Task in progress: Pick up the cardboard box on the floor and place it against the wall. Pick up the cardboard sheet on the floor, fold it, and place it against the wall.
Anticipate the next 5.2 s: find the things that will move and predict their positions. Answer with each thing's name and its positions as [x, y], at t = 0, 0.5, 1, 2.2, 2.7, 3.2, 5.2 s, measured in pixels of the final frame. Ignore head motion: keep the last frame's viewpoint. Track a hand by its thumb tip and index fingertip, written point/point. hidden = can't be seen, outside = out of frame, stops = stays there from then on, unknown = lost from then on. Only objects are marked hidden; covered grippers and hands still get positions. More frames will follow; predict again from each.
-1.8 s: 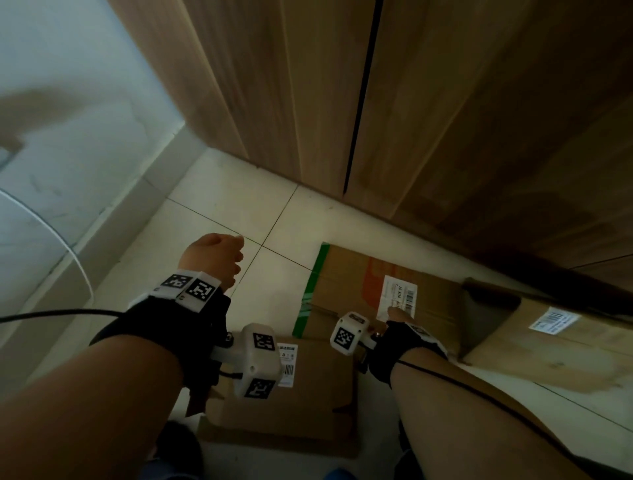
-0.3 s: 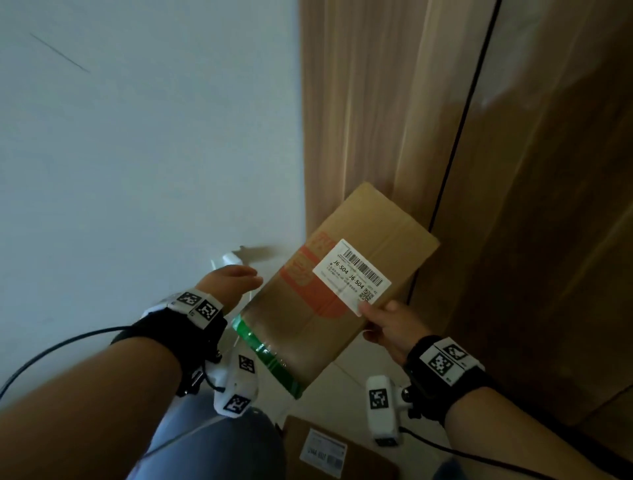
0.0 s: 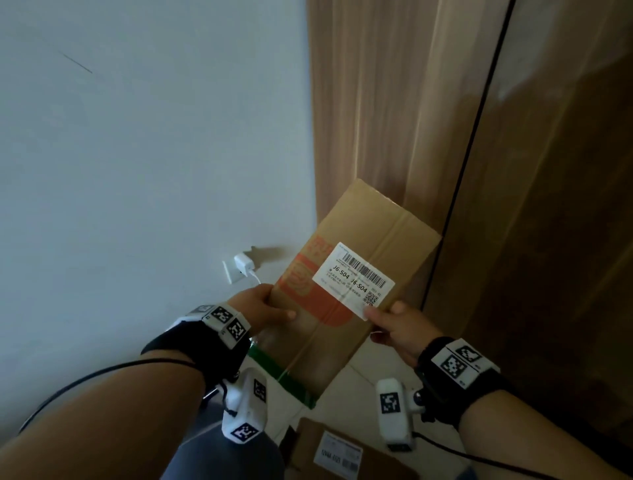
flattened cardboard box with green tape and red print: [342, 287] [352, 281] [318, 259] [339, 327] [336, 327] [332, 320] [347, 337]
left hand: [297, 316]/[288, 300] [311, 308]/[303, 298] [301, 291]/[296, 286] [315, 315]/[313, 320] [320, 329]/[318, 330] [321, 329]/[318, 332] [503, 366]/[495, 370]
right hand: [362, 308]/[359, 306] [366, 293]/[374, 282] [336, 330]/[341, 287] [353, 341]/[367, 351] [352, 357]/[353, 361] [355, 353]/[364, 352] [573, 453]/[551, 426]

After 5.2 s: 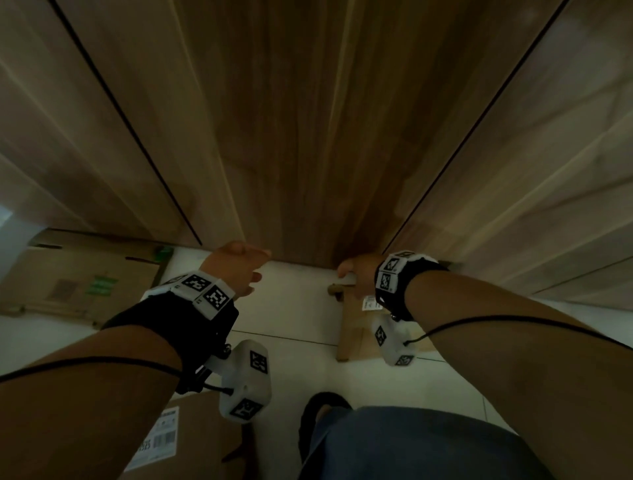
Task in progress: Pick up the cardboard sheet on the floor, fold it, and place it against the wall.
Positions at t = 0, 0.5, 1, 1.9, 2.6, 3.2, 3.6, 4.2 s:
torn flat cardboard with printed rectangle: [371, 325] [331, 317] [273, 305] outside outside outside outside outside

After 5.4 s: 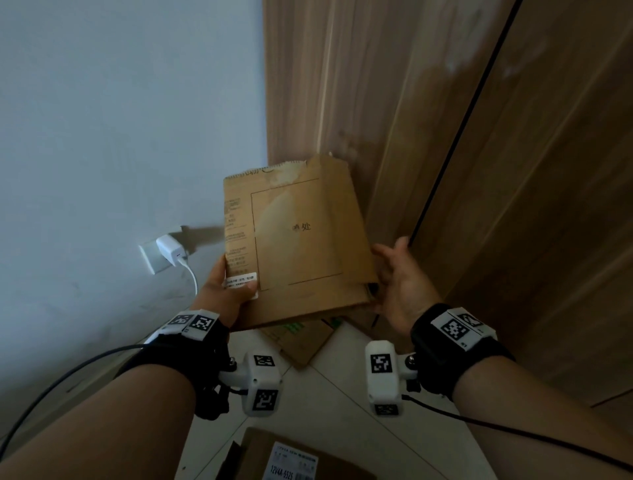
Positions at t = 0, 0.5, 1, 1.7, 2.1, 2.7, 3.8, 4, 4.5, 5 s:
torn flat cardboard with printed rectangle: [297, 238] [305, 241] [307, 240] [305, 246] [305, 249] [302, 251] [281, 292] [286, 301] [287, 314] [285, 312]
left hand: [260, 283]/[247, 251] [253, 282]/[239, 246] [251, 283]/[241, 246] [265, 280]/[243, 255] [293, 293]/[253, 256] [280, 287]/[231, 257] [269, 323]/[262, 323] [269, 338]/[254, 332] [267, 337]/[259, 337] [266, 333]/[260, 334]
right hand: [395, 237]/[366, 245] [384, 261]/[368, 261] [385, 256]/[373, 257] [370, 257]/[362, 261] [361, 261]/[368, 242] [367, 267]/[353, 279] [304, 325]/[302, 326] [312, 330]/[311, 329] [314, 341]/[321, 348] [315, 350]/[322, 357]

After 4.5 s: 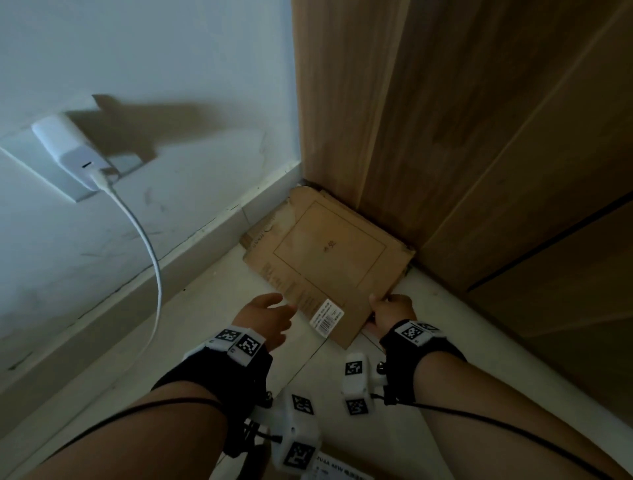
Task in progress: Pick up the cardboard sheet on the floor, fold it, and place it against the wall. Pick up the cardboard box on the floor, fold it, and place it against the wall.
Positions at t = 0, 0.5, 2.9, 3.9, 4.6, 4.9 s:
flattened cardboard box with two slots: [336, 467] [336, 467] outside hidden [412, 243] [363, 104]
left hand: [295, 305]/[284, 298] [294, 304]/[285, 297] [291, 384]/[285, 367] unknown
right hand: [368, 299]/[376, 304] [371, 319]/[379, 324] outside unknown

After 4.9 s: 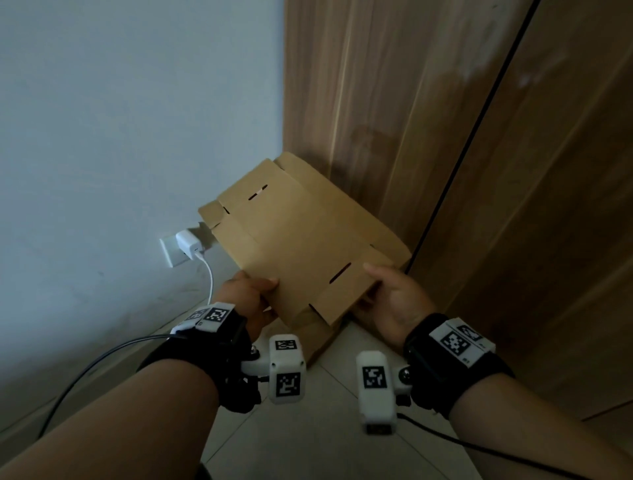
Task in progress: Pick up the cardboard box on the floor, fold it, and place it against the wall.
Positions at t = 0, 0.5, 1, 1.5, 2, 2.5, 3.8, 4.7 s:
flattened cardboard box with two slots: [302, 238] [291, 240] [285, 223] [299, 229] [302, 236] [284, 245] [288, 298] [293, 302]
left hand: [276, 284]/[275, 271] [268, 273]/[265, 261] [265, 272]/[261, 250] [290, 279]/[279, 266] [281, 287]/[272, 262] [269, 288]/[262, 268] [275, 327]/[268, 324] [278, 330]/[271, 326]
right hand: [357, 266]/[352, 252] [358, 269]/[362, 268] [355, 288]/[367, 285] [356, 281]/[357, 276] [365, 262]/[376, 255] [336, 272]/[331, 275] [317, 327]/[314, 324] [333, 329]/[331, 335]

